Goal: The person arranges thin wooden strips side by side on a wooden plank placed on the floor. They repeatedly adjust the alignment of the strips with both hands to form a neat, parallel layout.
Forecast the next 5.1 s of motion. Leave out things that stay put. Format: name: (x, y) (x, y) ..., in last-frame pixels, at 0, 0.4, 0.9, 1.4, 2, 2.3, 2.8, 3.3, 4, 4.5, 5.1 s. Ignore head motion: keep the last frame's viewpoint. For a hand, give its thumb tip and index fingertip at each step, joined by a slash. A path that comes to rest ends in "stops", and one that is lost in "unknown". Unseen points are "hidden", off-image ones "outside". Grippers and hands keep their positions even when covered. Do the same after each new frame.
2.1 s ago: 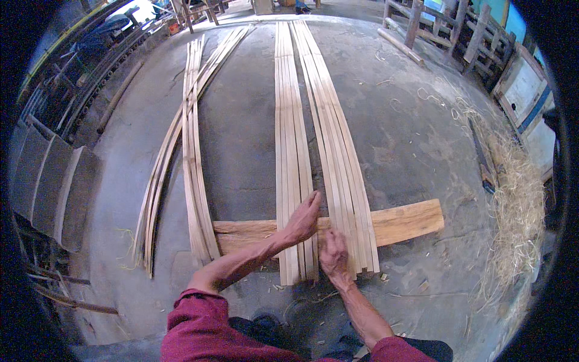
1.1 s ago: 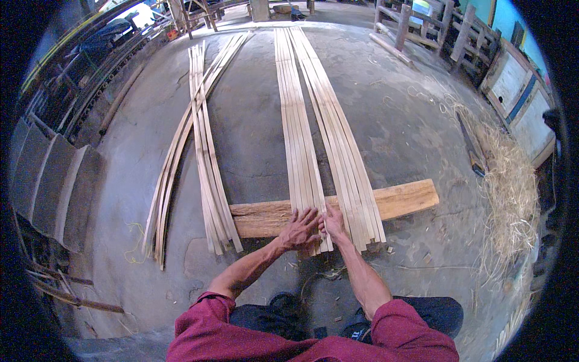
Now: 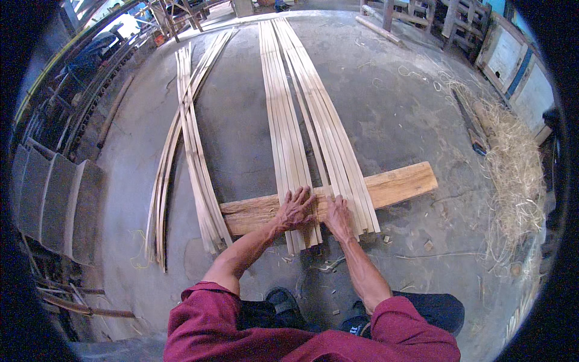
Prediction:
long thin bamboo strip: hidden hidden hidden hidden hidden (319, 134) (317, 132) (344, 114) (355, 120) stops
long thin bamboo strip: hidden hidden hidden hidden hidden hidden hidden hidden (340, 126) (344, 122) (313, 131)
right hand: (326, 213)/(330, 198) (321, 205)/(326, 188) (321, 207)/(326, 189) (315, 214)/(321, 191) (323, 208)/(325, 201) (333, 205)/(338, 194) (330, 199)/(339, 189) (347, 152)/(349, 141) (367, 180)/(372, 176) (357, 152)/(355, 155) (328, 181)/(329, 185)

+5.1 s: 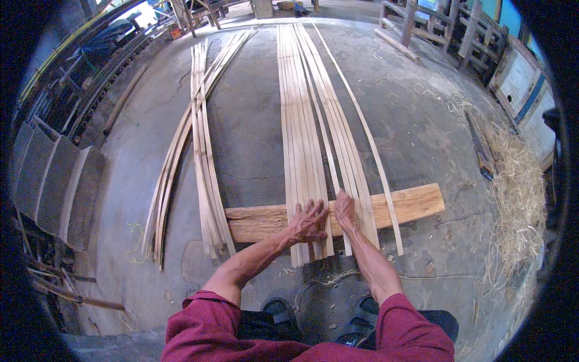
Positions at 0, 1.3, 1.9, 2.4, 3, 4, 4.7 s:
long thin bamboo strip: hidden hidden (355, 152) (337, 133) (322, 127) (318, 131) hidden
long thin bamboo strip: hidden hidden hidden hidden hidden (333, 129) (320, 137)
left hand: (324, 236)/(326, 208) (327, 236)/(329, 208) (330, 237)/(330, 211) (325, 242)/(323, 209) (309, 243)/(331, 215) (323, 224)/(323, 197) (321, 222)/(326, 201)
right hand: (337, 195)/(337, 199) (332, 195)/(334, 193) (365, 191)/(368, 193) (340, 179)/(339, 179) (335, 191)/(336, 184) (335, 181)/(338, 170) (326, 186)/(328, 175)

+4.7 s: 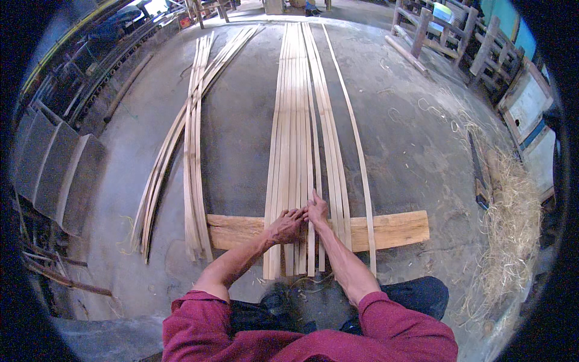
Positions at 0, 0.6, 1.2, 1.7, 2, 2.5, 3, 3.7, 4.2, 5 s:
long thin bamboo strip: hidden hidden hidden hidden hidden hidden (327, 144) (331, 152) (332, 150) (337, 153)
left hand: (300, 236)/(308, 215) (303, 244)/(311, 216) (310, 245)/(313, 213) (307, 242)/(309, 209) (306, 242)/(309, 208) (309, 242)/(315, 214) (311, 242)/(310, 211) (312, 247)/(316, 218) (313, 251)/(317, 222) (338, 206)/(329, 196)
right hand: (310, 200)/(314, 188) (317, 197)/(321, 187) (316, 204)/(314, 206) (315, 200)/(319, 200) (315, 198)/(316, 199) (320, 200)/(320, 193) (312, 202)/(312, 193) (329, 211)/(330, 206) (337, 205)/(336, 193) (343, 202)/(350, 196)

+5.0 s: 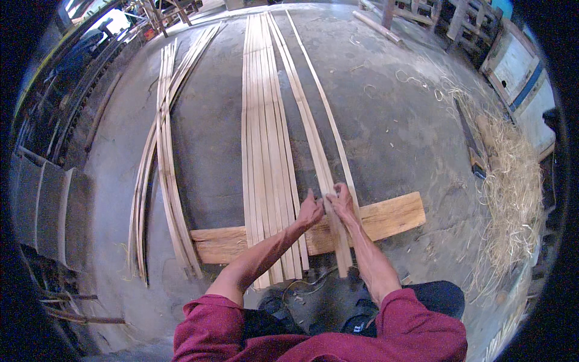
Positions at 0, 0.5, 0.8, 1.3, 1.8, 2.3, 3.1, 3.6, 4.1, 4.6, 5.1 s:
long thin bamboo strip: (314, 143) (307, 141) (308, 143) (305, 143) (298, 142) (291, 146) (293, 147) stops
long thin bamboo strip: (320, 143) (312, 139) (312, 142) (309, 143) (305, 141) (297, 146) (309, 144) (309, 144) (308, 145) (307, 145) (302, 145)
left hand: (322, 200)/(312, 190) (318, 184)/(315, 187) (302, 206)/(300, 185) (309, 246)/(302, 214) (302, 252)/(304, 218) (297, 244)/(300, 214) (300, 250)/(301, 220) (306, 249)/(306, 219) (310, 251)/(313, 223) (313, 246)/(313, 224) (313, 247)/(310, 223)
right hand: (328, 194)/(335, 186) (319, 193)/(322, 193) (321, 203)/(325, 194) (311, 191)/(319, 178) (304, 189)/(312, 179) (302, 204)/(311, 188) (301, 206)/(305, 190) (328, 194)/(333, 185) (318, 204)/(322, 195) (318, 203)/(320, 188) (314, 209)/(319, 195)

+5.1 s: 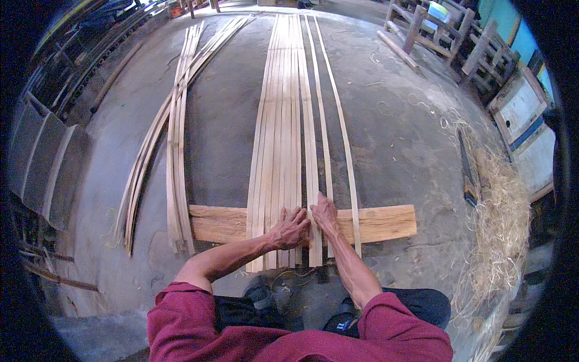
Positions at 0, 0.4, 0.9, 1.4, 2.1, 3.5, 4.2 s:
long thin bamboo strip: (346, 136) (346, 136) (324, 127) (309, 131) (312, 137) stops
left hand: (307, 241)/(308, 218) (308, 243)/(305, 214) (315, 242)/(308, 205) (308, 234)/(310, 208) (316, 241)/(317, 211) (311, 249)/(313, 217) (313, 246)/(320, 218)
right hand: (313, 206)/(321, 193) (345, 195)/(355, 184) (327, 170)/(326, 170) (313, 179)/(319, 166) (322, 172)/(327, 159) (317, 195)/(321, 180) (326, 189)/(323, 182)

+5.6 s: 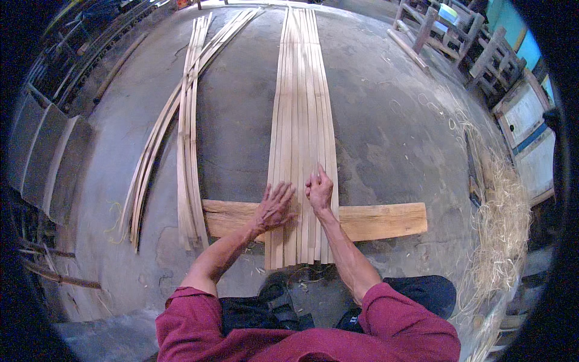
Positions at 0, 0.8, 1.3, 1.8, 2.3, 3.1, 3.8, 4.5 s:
long thin bamboo strip: (302, 140) (305, 139) (305, 138) (317, 137) stops
left hand: (293, 214)/(290, 188) (295, 227)/(299, 204) (297, 230)/(299, 202) (298, 234)/(301, 204) (299, 234)/(301, 204) (308, 232)/(312, 209) (305, 233)/(307, 206) (308, 231)/(308, 200)
right hand: (311, 177)/(318, 164) (300, 207)/(306, 192) (300, 211)/(304, 197) (316, 200)/(321, 190) (312, 197)/(317, 188) (314, 207)/(319, 194) (310, 207)/(317, 192) (314, 209)/(320, 196)

